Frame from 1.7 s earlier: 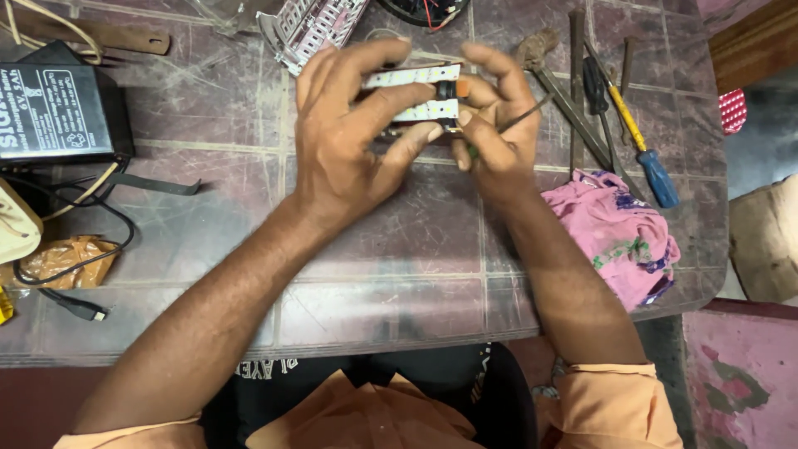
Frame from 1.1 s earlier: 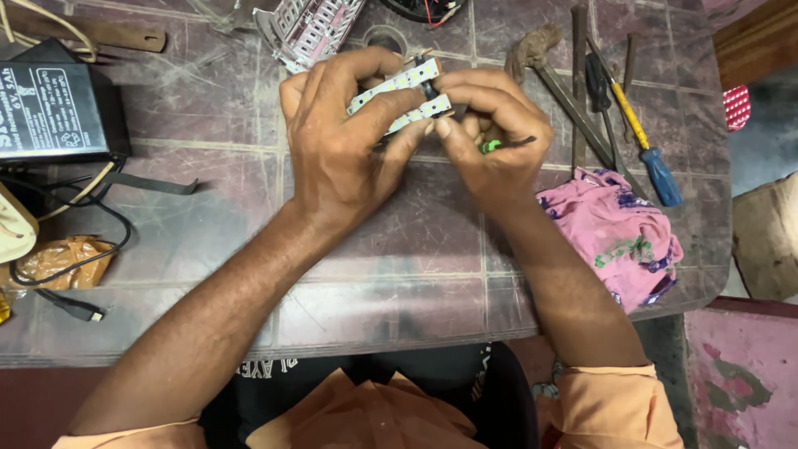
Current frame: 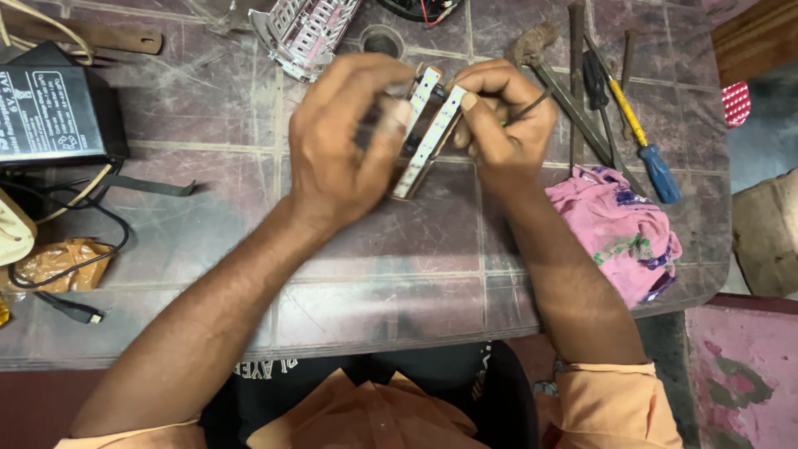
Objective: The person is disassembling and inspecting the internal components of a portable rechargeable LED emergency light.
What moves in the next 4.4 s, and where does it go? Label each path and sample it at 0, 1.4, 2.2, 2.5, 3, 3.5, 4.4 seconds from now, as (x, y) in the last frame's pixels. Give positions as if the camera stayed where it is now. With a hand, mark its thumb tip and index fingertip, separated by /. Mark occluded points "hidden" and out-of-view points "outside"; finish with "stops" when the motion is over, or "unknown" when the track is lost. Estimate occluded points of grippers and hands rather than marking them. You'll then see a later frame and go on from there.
cylindrical LED strip assembly: (414, 130) (369, 89) (345, 109) stops
green-handled screwdriver: (501, 127) (510, 68) (500, 121) (466, 130) (466, 130) (465, 133) (472, 129)
left hand: (417, 111)/(407, 77) (398, 96)/(361, 37) (389, 85)/(346, 50) (393, 90)/(348, 53) stops
right hand: (467, 98)/(461, 95) (497, 78)/(500, 35) (482, 104)/(495, 90) (459, 121)/(463, 108) (457, 125)/(456, 112) (454, 125)/(456, 115) (467, 127)/(459, 111)

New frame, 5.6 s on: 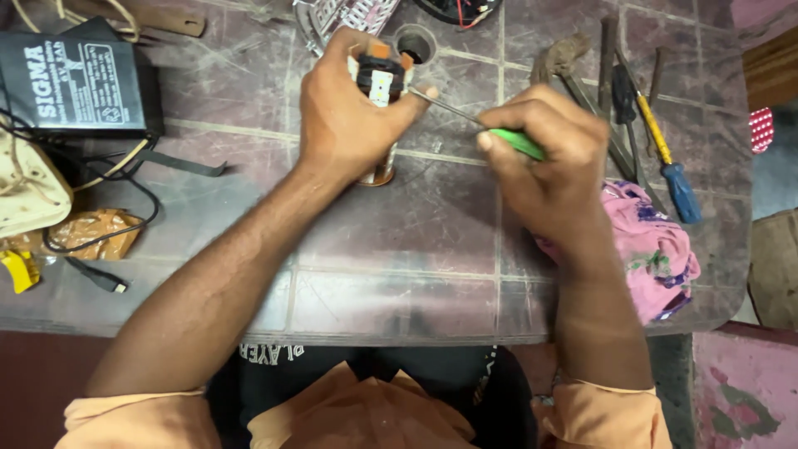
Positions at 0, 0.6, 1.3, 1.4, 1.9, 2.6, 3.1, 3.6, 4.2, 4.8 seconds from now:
cylindrical LED strip assembly: (380, 110) (385, 110) (386, 113) (384, 107) (370, 94) (361, 93) (364, 83) (364, 92) (409, 137) (435, 156)
green-handled screwdriver: (499, 132) (522, 143) (514, 148) (514, 150) (461, 136) (432, 123) (463, 156) (481, 169) (522, 133) (528, 163)
left hand: (425, 87)/(380, 57) (431, 96)/(395, 51) (433, 104)/(401, 62) (434, 101)/(395, 57) (414, 89)/(381, 48) (402, 92)/(372, 61) (405, 85)/(371, 45) (408, 95)/(376, 59) (458, 156)/(436, 88) (457, 190)/(465, 109)
right hand: (483, 128)/(487, 120) (497, 126)/(497, 127) (490, 132)/(490, 136) (488, 132)/(489, 135) (474, 144)/(453, 124) (461, 158)/(437, 123) (468, 147)/(440, 115) (458, 153)/(433, 126) (517, 140)/(530, 90) (475, 145)/(482, 138)

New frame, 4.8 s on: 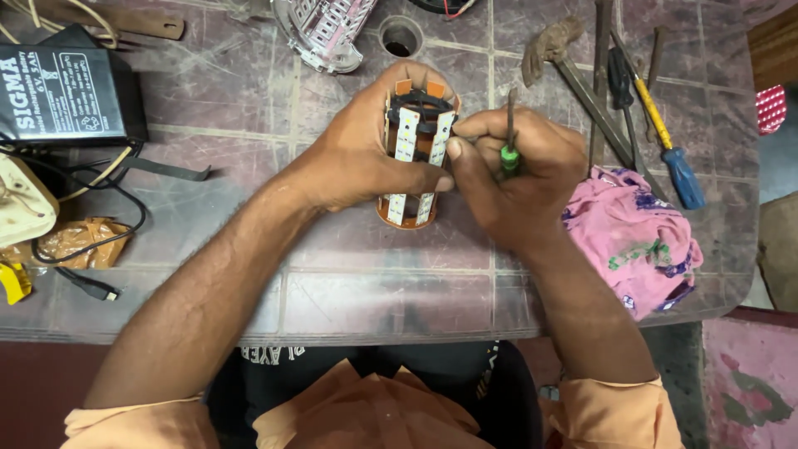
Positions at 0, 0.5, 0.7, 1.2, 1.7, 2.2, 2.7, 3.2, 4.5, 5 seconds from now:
cylindrical LED strip assembly: (415, 151) (416, 148) (417, 145) (416, 149) (416, 155) (419, 158) (419, 159) (415, 149) (382, 97) (381, 97)
green-handled screwdriver: (510, 155) (497, 153) (489, 149) (486, 142) (499, 130) (500, 139) (504, 138) (514, 121) (467, 100) (482, 93)
left hand: (440, 185)/(445, 101) (442, 182)/(438, 91) (448, 181)/(433, 85) (442, 180)/(430, 88) (444, 186)/(440, 99) (445, 190)/(442, 104) (447, 193)/(444, 108) (450, 176)/(429, 89) (329, 43)/(350, 19) (336, 47)/(359, 20)
right hand: (455, 138)/(462, 131) (461, 126)/(468, 126) (456, 123)/(471, 124) (463, 122)/(468, 122) (469, 120)/(466, 117) (464, 124)/(466, 113) (474, 123)/(469, 119) (485, 106)/(479, 96) (468, 101)/(463, 96) (481, 101)/(478, 99)

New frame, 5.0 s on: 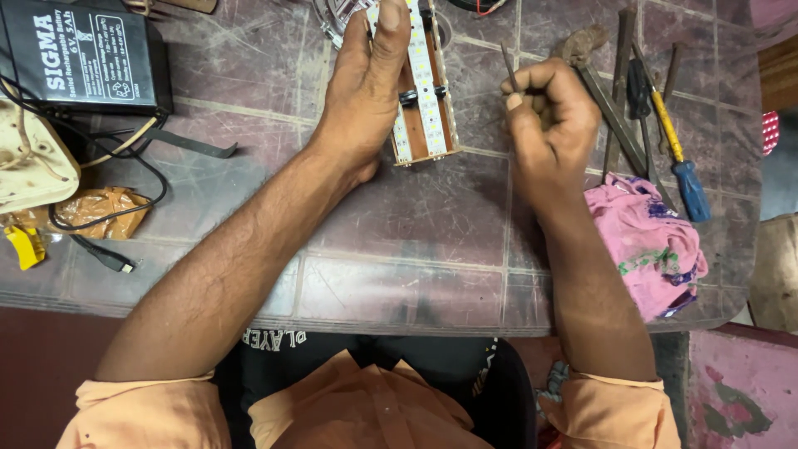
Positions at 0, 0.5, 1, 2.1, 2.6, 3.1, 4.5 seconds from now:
cylindrical LED strip assembly: (420, 85) (446, 117) (447, 110) (405, 87) (432, 101) (435, 103) (430, 88)
green-handled screwdriver: (516, 90) (531, 137) (515, 139) (541, 137) (556, 131) (557, 129) (485, 154)
short white LED strip piece: hidden (463, 121) (457, 131) (470, 122) (486, 116) (489, 113) (463, 151)
left hand: (391, 29)/(402, 6) (458, 92)/(459, 39) (467, 105)/(461, 47) (377, 29)/(403, 11) (463, 108)/(441, 31) (461, 125)/(446, 37) (437, 99)/(425, 30)
right hand: (514, 98)/(512, 95) (483, 122)/(503, 74) (465, 126)/(477, 112) (498, 107)/(507, 90) (510, 102)/(517, 85) (515, 99)/(519, 82) (425, 137)/(438, 125)

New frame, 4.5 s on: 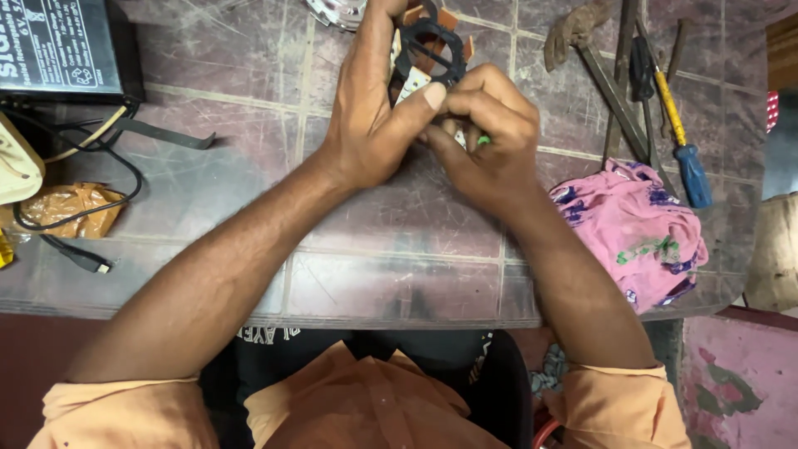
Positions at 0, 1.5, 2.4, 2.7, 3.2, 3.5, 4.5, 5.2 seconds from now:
cylindrical LED strip assembly: (425, 69) (438, 87) (435, 85) (435, 82) (415, 78) (427, 82) (393, 77) (389, 72)
green-handled screwdriver: (484, 140) (502, 139) (506, 147) (504, 145) (499, 106) (495, 127) (466, 77) (453, 73)
short white LED strip piece: (460, 137) (456, 156) stops
left hand: (434, 82)/(421, 3) (439, 70)/(453, 54) (441, 71)/(452, 56) (440, 76)/(452, 49) (393, 31)/(421, 13) (427, 54)/(439, 35) (370, 11)/(400, 14) (377, 14)/(375, 15)
right hand: (420, 122)/(434, 109) (442, 108)/(449, 95) (444, 109)/(456, 88) (438, 111)/(465, 86) (478, 80)/(474, 89) (451, 102)/(454, 95) (449, 98)/(458, 70) (480, 100)/(448, 61)

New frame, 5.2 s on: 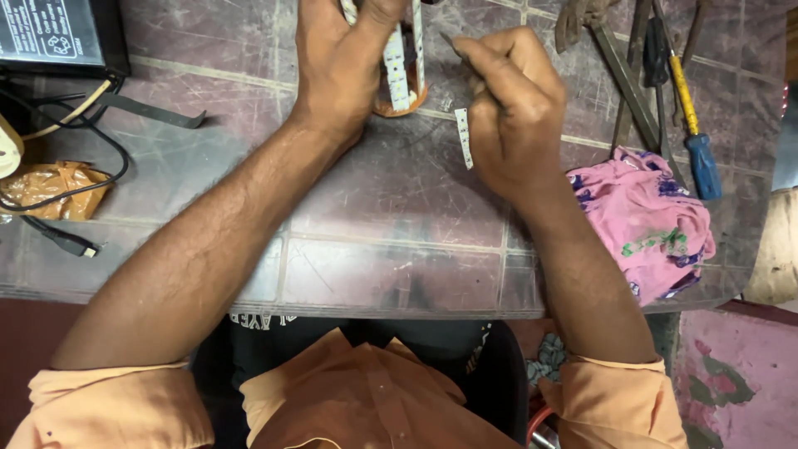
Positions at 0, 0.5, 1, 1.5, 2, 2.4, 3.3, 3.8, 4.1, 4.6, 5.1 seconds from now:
cylindrical LED strip assembly: (397, 52) (396, 47) (410, 58) (434, 80) (434, 81) (431, 80) (480, 67) (482, 54) (501, 51) (512, 52) (465, 60)
green-handled screwdriver: (464, 55) (492, 72) (498, 104) (528, 123) (528, 119) (524, 119) (535, 82) (536, 88) (533, 94) (535, 102) (505, 112)
left hand: outside outside/(394, 11) outside outside/(417, 29) outside/(420, 36) (408, 2)/(416, 40) (476, 58)/(449, 11) (451, 39)/(433, 12) (466, 60)/outside (477, 90)/(471, 8) unknown
right hand: (491, 85)/(460, 42) (485, 68)/(471, 42) (439, 108)/(454, 45) (459, 96)/(476, 73) (468, 93)/(475, 80) (469, 92)/(473, 86) (506, 71)/(472, 55) (476, 87)/(499, 17) (454, 84)/(517, 13) (469, 86)/(545, 8) (449, 95)/(488, 30)

